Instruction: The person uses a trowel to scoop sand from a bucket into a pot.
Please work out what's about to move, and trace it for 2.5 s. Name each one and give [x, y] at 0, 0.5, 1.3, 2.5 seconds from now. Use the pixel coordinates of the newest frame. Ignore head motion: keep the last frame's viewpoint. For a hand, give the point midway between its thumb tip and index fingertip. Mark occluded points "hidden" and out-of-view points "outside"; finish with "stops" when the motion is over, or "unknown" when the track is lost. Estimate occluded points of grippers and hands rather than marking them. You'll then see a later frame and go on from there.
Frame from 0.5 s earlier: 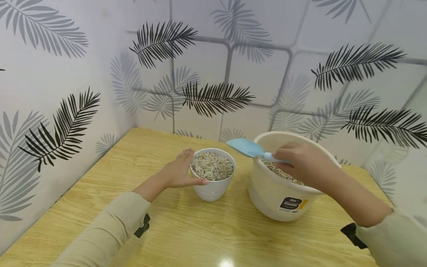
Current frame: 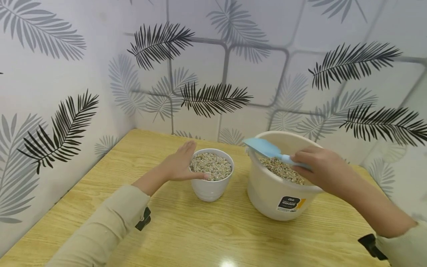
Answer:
light blue plastic trowel: [272, 151] [289, 155] [292, 159] [288, 162]
left hand: [204, 156] [218, 150] [245, 152] [257, 154]
right hand: [287, 166] [303, 167] [300, 168] [296, 170]

